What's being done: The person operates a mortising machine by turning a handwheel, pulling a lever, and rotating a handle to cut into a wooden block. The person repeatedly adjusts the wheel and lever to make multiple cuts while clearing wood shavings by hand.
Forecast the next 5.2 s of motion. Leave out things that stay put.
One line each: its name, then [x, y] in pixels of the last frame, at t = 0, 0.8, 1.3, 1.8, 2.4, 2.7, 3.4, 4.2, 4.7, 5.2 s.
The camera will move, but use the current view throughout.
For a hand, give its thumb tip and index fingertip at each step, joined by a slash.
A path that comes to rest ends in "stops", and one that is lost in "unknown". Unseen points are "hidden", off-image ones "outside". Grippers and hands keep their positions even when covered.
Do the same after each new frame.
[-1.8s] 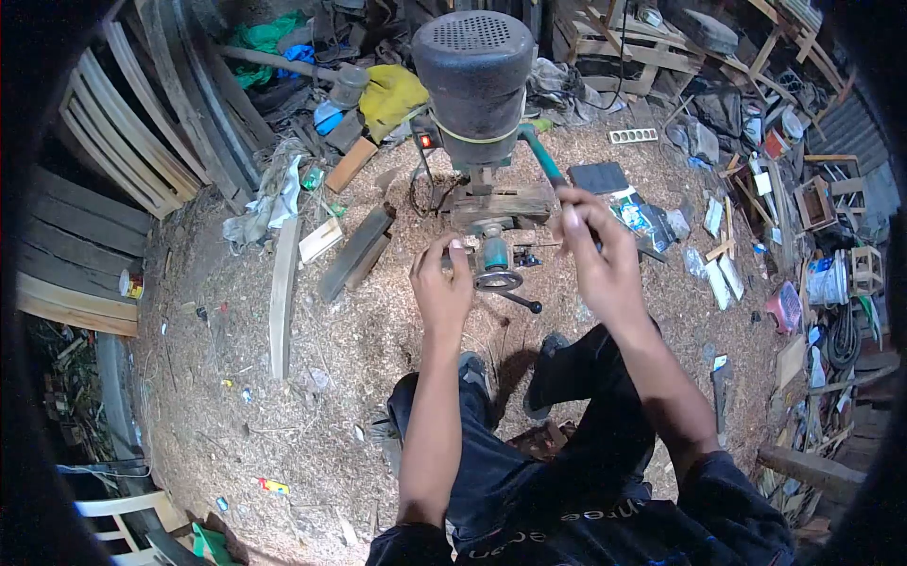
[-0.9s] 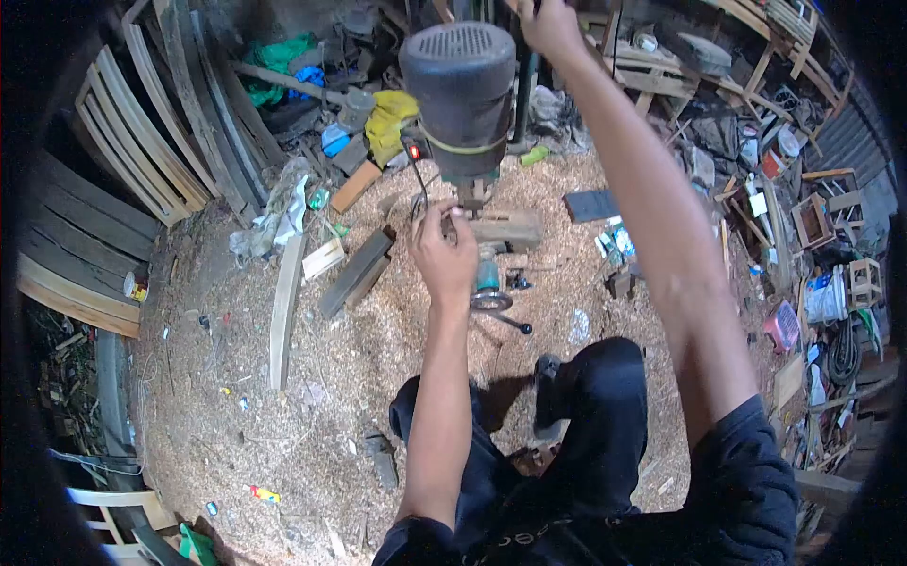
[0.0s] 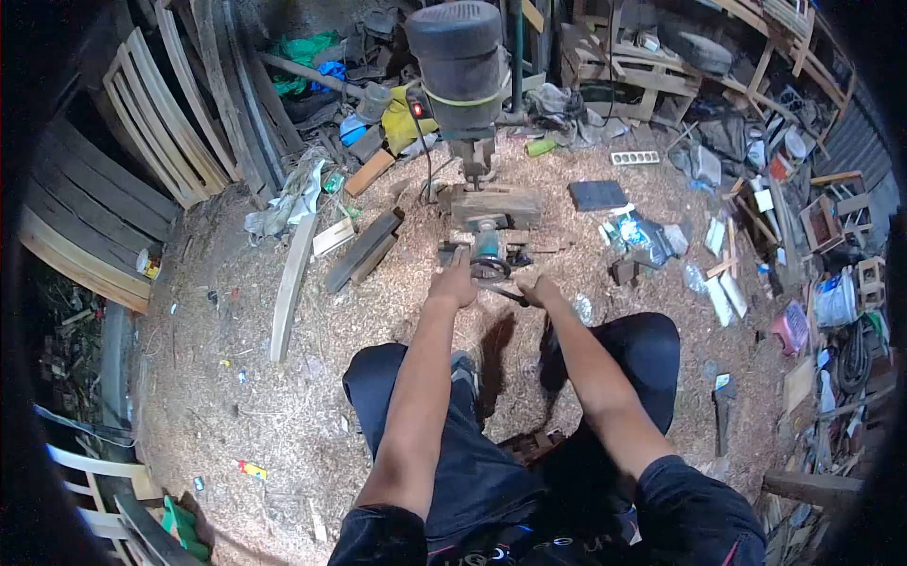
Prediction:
green feed lever with black grip: [517, 50] [517, 50] [517, 50] [517, 50] [518, 40] [528, 69] [539, 137] [531, 120] [529, 66] [538, 157]
black handle with ball knob: [512, 296] [496, 289] stops
right hand: [514, 278]/[534, 278] [493, 296]/[510, 288] [477, 292]/[492, 284] [495, 207]/[510, 206] outside [535, 11]/[514, 36] [546, 121]/[532, 129] [533, 78]/[524, 99] outside/[512, 11] [537, 142]/[530, 165]

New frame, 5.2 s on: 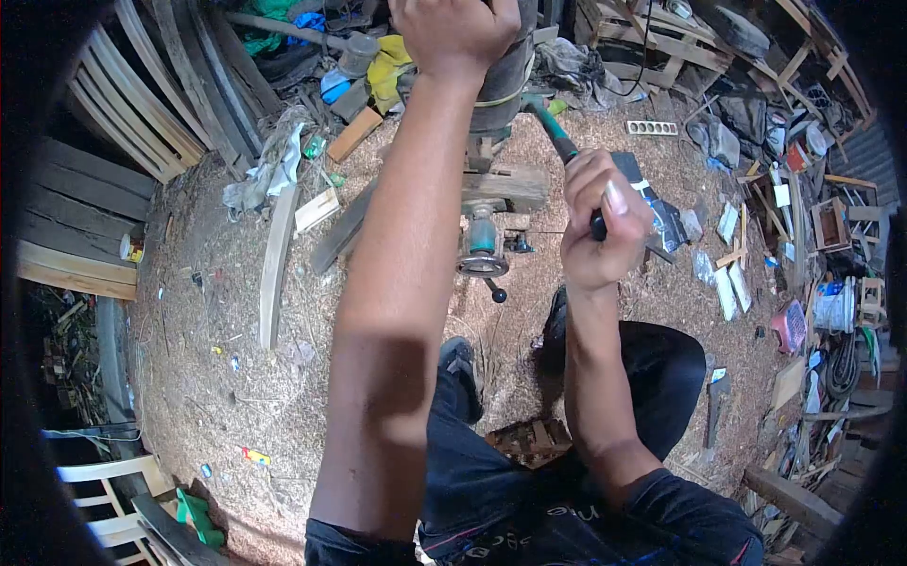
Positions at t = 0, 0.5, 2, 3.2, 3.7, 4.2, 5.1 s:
green feed lever with black grip: [564, 150] [563, 159] [537, 13] [537, 13] [537, 13] outside [565, 9]
left hand: outside outside outside [495, 297]/[465, 252] [475, 294]/[464, 252] outside outside
right hand: [605, 204]/[580, 219] [611, 230]/[570, 232] outside [505, 290]/[499, 294] [494, 274]/[493, 274] outside outside

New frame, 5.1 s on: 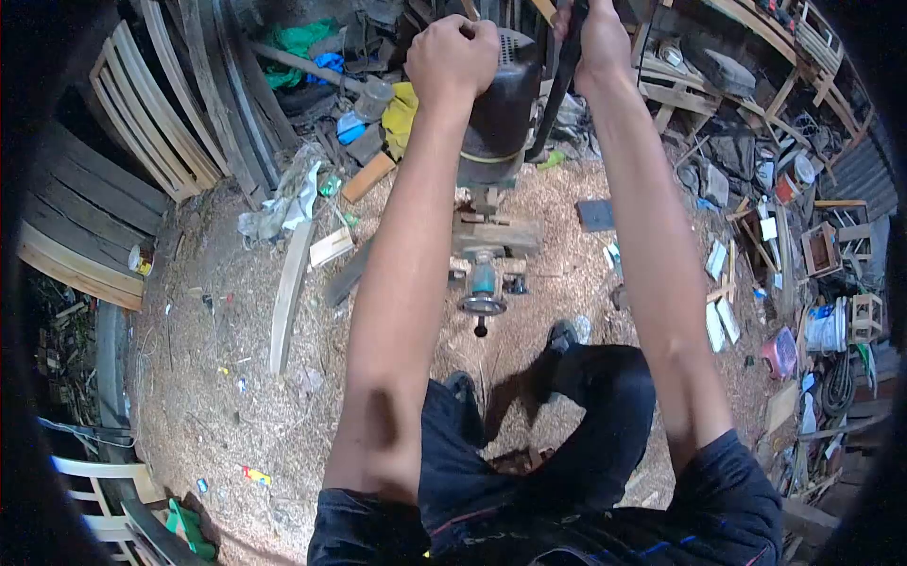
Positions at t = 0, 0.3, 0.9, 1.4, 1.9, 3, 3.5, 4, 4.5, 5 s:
green feed lever with black grip: [564, 71] [561, 191] [567, 193] [536, 257] [568, 157] [546, 78] [545, 83] [545, 83] [545, 83] [548, 50]
left hand: [481, 25]/[473, 33] [479, 41]/[474, 49] [515, 118]/[476, 68] [517, 137]/[480, 94] [517, 113]/[476, 63] [481, 115]/[428, 57] [477, 313]/[457, 285] [484, 331]/[461, 294] [469, 328]/[457, 295] [502, 73]/[486, 41]
right hand: outside/[558, 15] [593, 181]/[559, 180] [549, 222]/[552, 225] [524, 303]/[539, 274] [596, 133]/[561, 142] [543, 27]/[560, 26] [535, 296]/[536, 293] [513, 343]/[518, 329] [511, 338]/[516, 325] [559, 48]/[577, 42]

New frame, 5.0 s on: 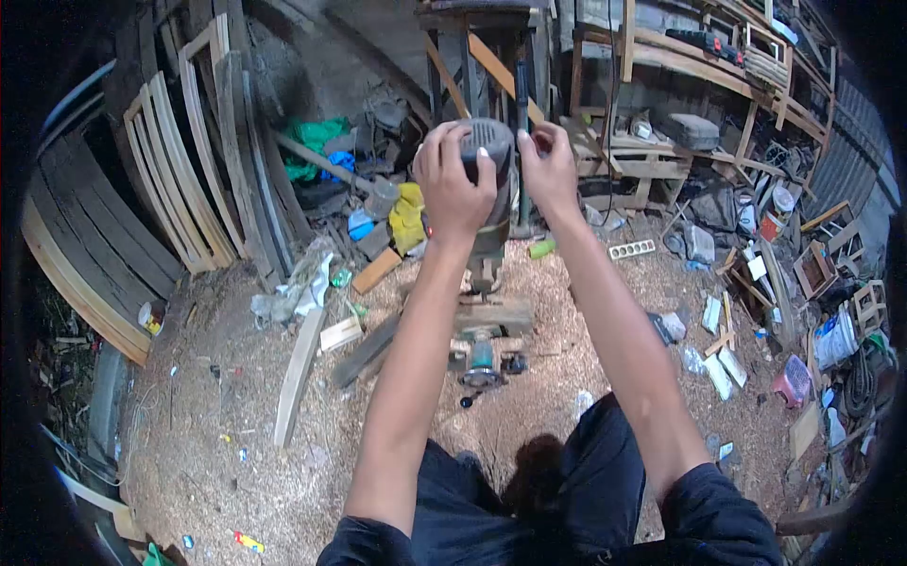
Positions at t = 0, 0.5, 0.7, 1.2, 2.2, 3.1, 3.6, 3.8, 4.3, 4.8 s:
green feed lever with black grip: [523, 141] [526, 128] [532, 153] [536, 301] [534, 176] [540, 292] [527, 150] [524, 146] [523, 159] [519, 188]
left hand: [478, 157]/[466, 134] [480, 138]/[478, 129] [481, 143]/[481, 136] [486, 170]/[483, 168] [485, 151]/[482, 145] [487, 172]/[484, 166] [450, 109]/[448, 111] [447, 107]/[448, 108] [442, 115]/[446, 110] [476, 390]/[451, 366]
right hand: [521, 136]/[536, 129] [516, 42]/[513, 69] [537, 69]/[518, 89] [543, 346]/[543, 355] [541, 108]/[526, 136] [547, 324]/[539, 319] [524, 94]/[531, 89] [518, 89]/[525, 86] [512, 97]/[522, 96] [517, 374]/[529, 354]

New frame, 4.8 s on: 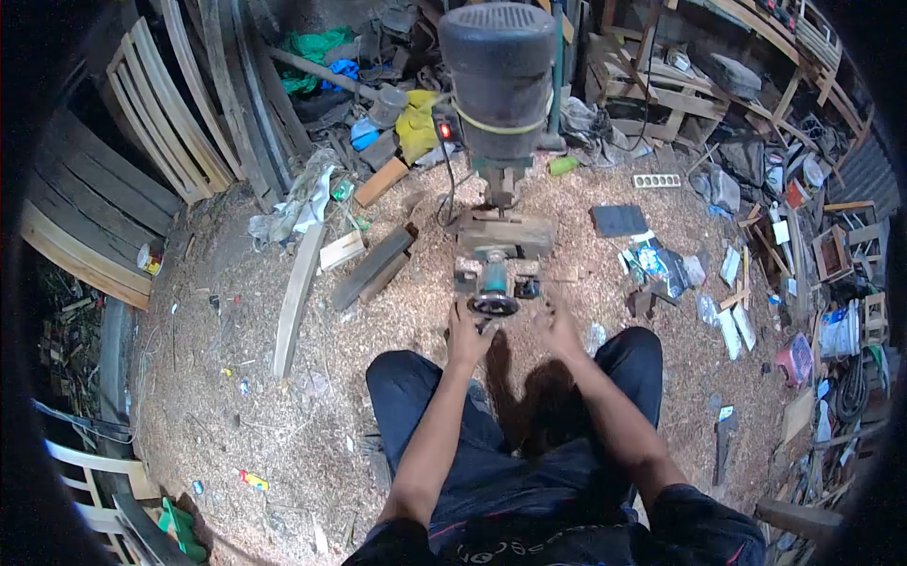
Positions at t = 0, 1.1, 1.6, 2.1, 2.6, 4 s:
metal handwheel: [493, 304] [494, 304] [489, 304] [484, 304] [481, 304] [468, 303]
black handle with ball knob: [482, 325] [482, 324] [472, 324] [469, 322] [460, 323] [460, 329]
left hand: [488, 319]/[461, 290] [481, 329]/[462, 295] [468, 331]/[458, 294] [462, 335]/[453, 298] [448, 333]/[443, 322] [465, 356]/[440, 328]
right hand: [535, 304]/[549, 282] [526, 343]/[540, 320] [517, 331]/[528, 306] [504, 310]/[506, 293] [499, 311]/[503, 295] [493, 310]/[493, 299]

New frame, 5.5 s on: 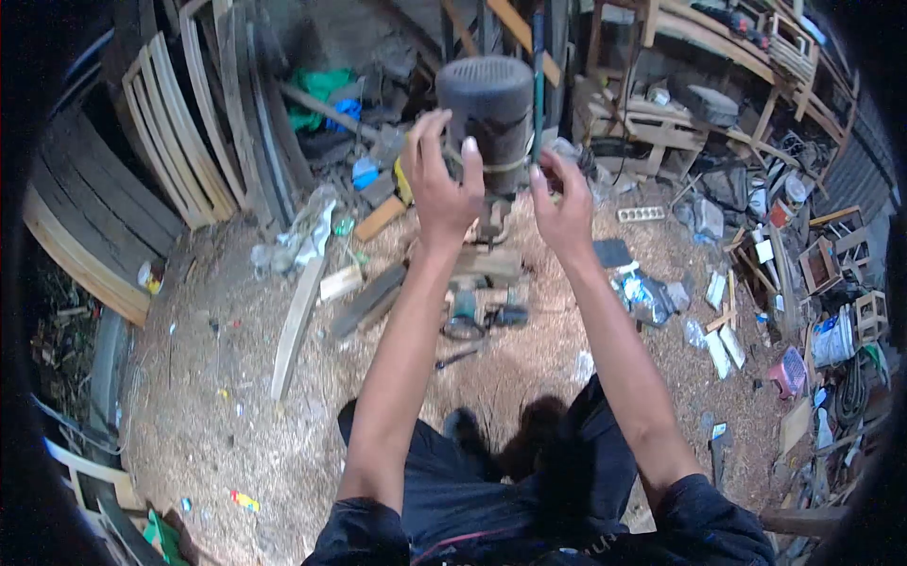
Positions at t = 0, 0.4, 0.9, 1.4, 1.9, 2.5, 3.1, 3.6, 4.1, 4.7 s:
green feed lever with black grip: [539, 92] [539, 88] [541, 98] [545, 120] [547, 128] [555, 151] [554, 220] [550, 147] [539, 121] [536, 99]
left hand: [468, 145]/[449, 119] [499, 67]/[496, 54] [497, 68]/[498, 61] [498, 79]/[499, 79] [498, 82]/[500, 82] [502, 92]/[498, 86] [502, 104]/[500, 101] [499, 90]/[494, 88] [499, 76]/[495, 75] [494, 68]/[498, 68]
right hand: [539, 173]/[545, 153] [535, 14]/[564, 28] outside/[527, 15] [554, 12]/[540, 32] [566, 34]/[548, 53] [571, 103]/[556, 128] [568, 226]/[559, 239] [577, 83]/[555, 96] [538, 33]/[548, 27] [528, 83]/[538, 86]

